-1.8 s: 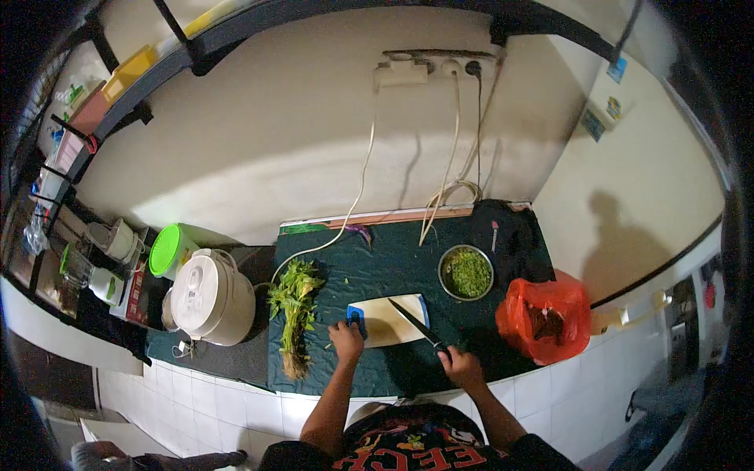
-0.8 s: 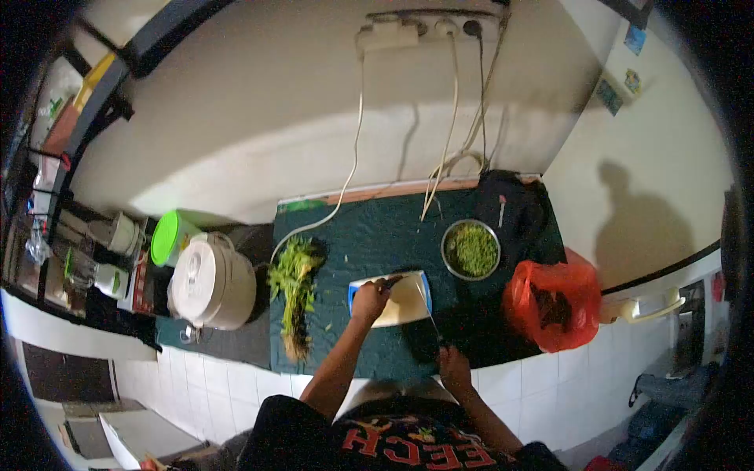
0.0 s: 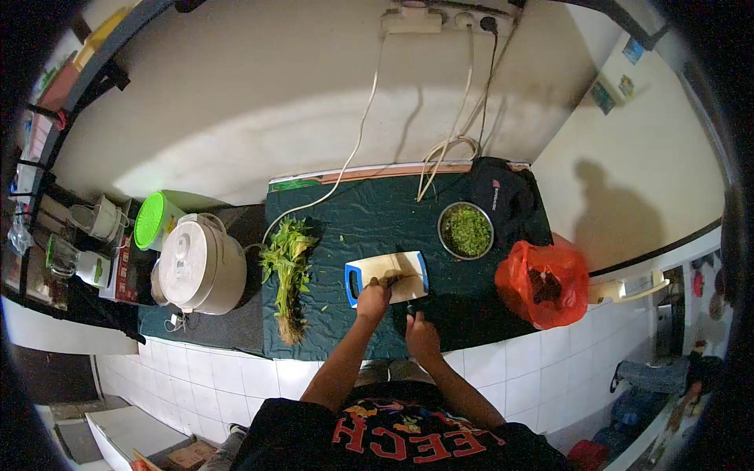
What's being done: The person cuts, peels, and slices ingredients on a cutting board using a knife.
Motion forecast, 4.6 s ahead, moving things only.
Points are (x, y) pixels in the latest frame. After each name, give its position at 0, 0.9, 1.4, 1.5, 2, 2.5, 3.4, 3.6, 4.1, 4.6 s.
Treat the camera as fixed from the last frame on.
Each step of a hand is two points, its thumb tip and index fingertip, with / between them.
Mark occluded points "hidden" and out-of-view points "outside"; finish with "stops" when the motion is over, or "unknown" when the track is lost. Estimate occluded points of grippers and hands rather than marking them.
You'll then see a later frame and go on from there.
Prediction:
kitchen knife with black handle: (408, 299) (374, 271) (381, 279) (381, 279) (381, 279) (381, 279) (410, 299) (422, 297) (408, 310) (405, 312)
purple eggplant: (389, 281) (350, 317) (360, 325) (372, 331) (436, 337) (422, 322) (376, 306) (393, 288) stops
left hand: (389, 289)/(385, 282) (352, 318)/(357, 317) (362, 318)/(367, 323) (377, 326)/(378, 326) (433, 338)/(434, 342) (420, 320)/(425, 312) (373, 316)/(368, 307) (387, 298)/(382, 286) (388, 294)/(387, 283) (385, 292)/(390, 283)
right hand: (410, 317)/(418, 319) (394, 286)/(401, 280) (425, 310)/(426, 304) (441, 322)/(445, 317) (560, 305)/(574, 295) (438, 322)/(436, 314) (413, 313)/(422, 308) (432, 329)/(438, 328) (413, 339)/(422, 335) (406, 342)/(417, 338)

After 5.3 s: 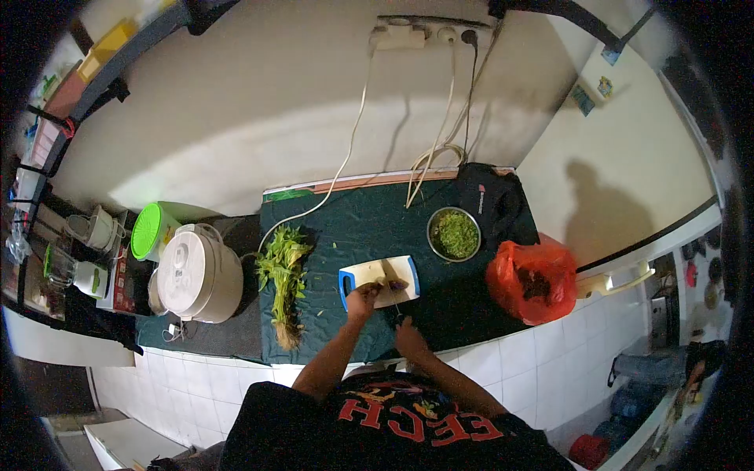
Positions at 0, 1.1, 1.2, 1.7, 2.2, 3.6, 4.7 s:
kitchen knife with black handle: (395, 299) (431, 315) (434, 315) (444, 316) (411, 290) (414, 319) (412, 316)
purple eggplant: (372, 288) (346, 208) stops
cut piece of eggplant: (398, 285) (396, 282) (382, 270) (368, 235) (382, 282) (387, 292) (389, 292)
left hand: (377, 291)/(377, 284) (399, 286)/(398, 280) (388, 271)/(387, 266) (367, 229)/(366, 224) (391, 284)/(387, 277) (392, 293)/(391, 287) (395, 292)/(389, 288)
right hand: (395, 330)/(405, 320) (439, 349)/(446, 348) (441, 350)/(448, 348) (450, 354)/(457, 350) (434, 324)/(439, 331) (428, 347)/(437, 354) (416, 344)/(425, 347)

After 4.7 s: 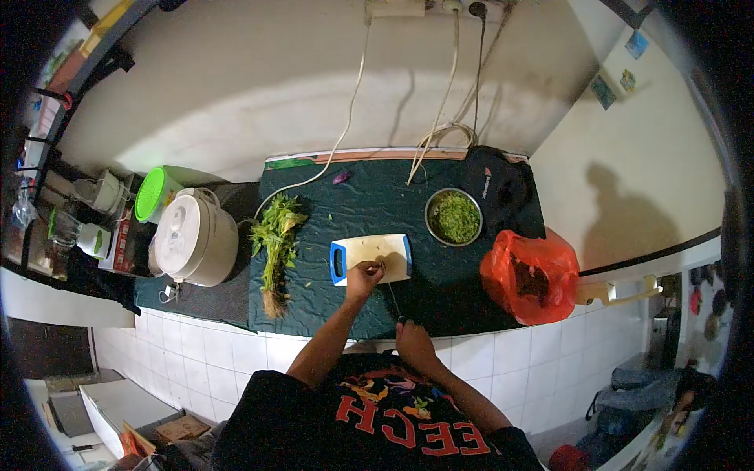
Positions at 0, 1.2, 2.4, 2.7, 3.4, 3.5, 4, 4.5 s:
kitchen knife with black handle: (394, 298) (390, 278) (390, 287) (390, 290) (389, 282) (387, 279) (385, 270) (387, 270)
right hand: (395, 328)/(405, 332) (392, 301)/(399, 305) (392, 311)/(401, 317) (394, 315)/(402, 321) (388, 306)/(395, 312) (388, 302)/(394, 307) stops

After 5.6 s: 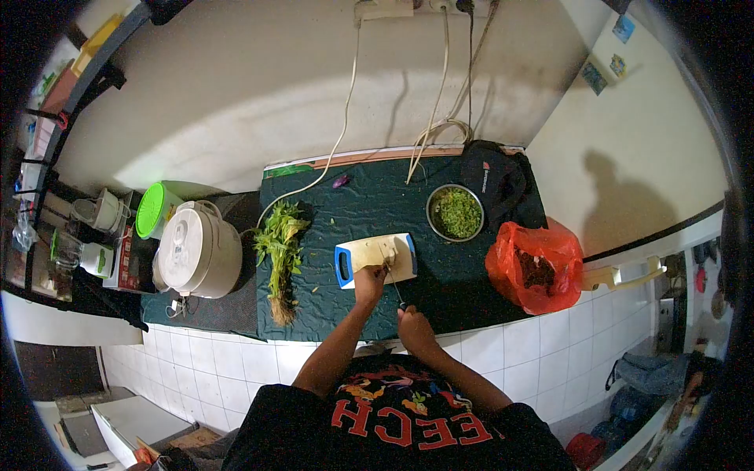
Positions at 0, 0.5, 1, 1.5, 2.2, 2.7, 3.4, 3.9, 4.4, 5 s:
kitchen knife with black handle: (396, 288) (395, 282) (390, 266) (397, 286) (399, 285) (396, 289) (394, 288) (392, 277) (388, 267) (392, 272)
right hand: (398, 312)/(408, 316) (396, 307)/(405, 310) (390, 286)/(393, 291) (406, 314)/(409, 320) (408, 313)/(415, 314) (400, 310)/(410, 314) (396, 312)/(406, 316) (392, 305)/(399, 309) (396, 296)/(400, 303) (393, 312)/(402, 307)

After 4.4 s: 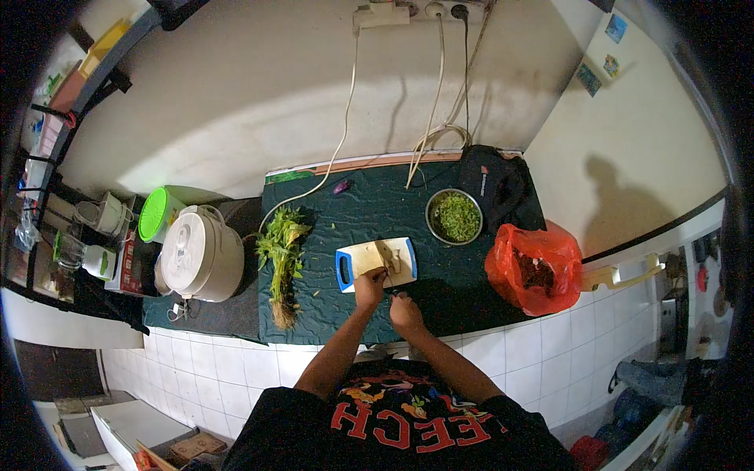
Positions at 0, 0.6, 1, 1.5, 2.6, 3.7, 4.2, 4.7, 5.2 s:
kitchen knife with black handle: (388, 270) (392, 275) (397, 283) (397, 285) (395, 287) (395, 285) (393, 284) stops
right hand: (396, 298)/(400, 306) (393, 314)/(402, 310) (403, 307)/(411, 312) (403, 308)/(412, 316) (402, 312)/(411, 318) (401, 311)/(412, 317) (399, 308)/(409, 315) (395, 306)/(406, 309) (393, 302)/(402, 308)

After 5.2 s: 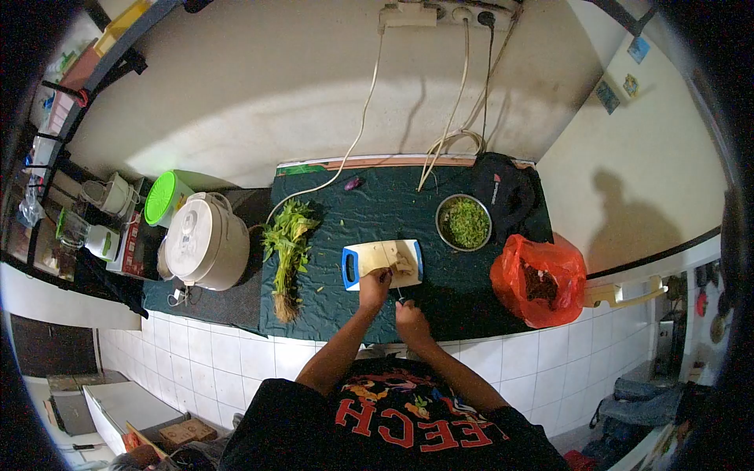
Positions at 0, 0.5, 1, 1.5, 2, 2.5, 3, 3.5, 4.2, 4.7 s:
kitchen knife with black handle: (397, 281) (396, 279) (395, 278) (393, 275) (393, 275) (393, 276) (393, 273) (398, 279) (461, 301) (474, 318)
left hand: (390, 274)/(388, 271) (390, 274)/(389, 271) (391, 274)/(390, 269) (389, 274)/(388, 271) (389, 275)/(389, 270) (390, 276)/(388, 272) (391, 277)/(390, 270) (379, 279)/(379, 271) (407, 283)/(408, 269) (404, 275)/(410, 267)
right hand: (398, 304)/(406, 310) (394, 303)/(403, 308) (395, 300)/(403, 306) (394, 298)/(401, 304) (393, 300)/(400, 304) (393, 302)/(399, 305) (396, 303)/(404, 307) (407, 299)/(413, 308) (468, 324)/(467, 343) (479, 342)/(477, 354)

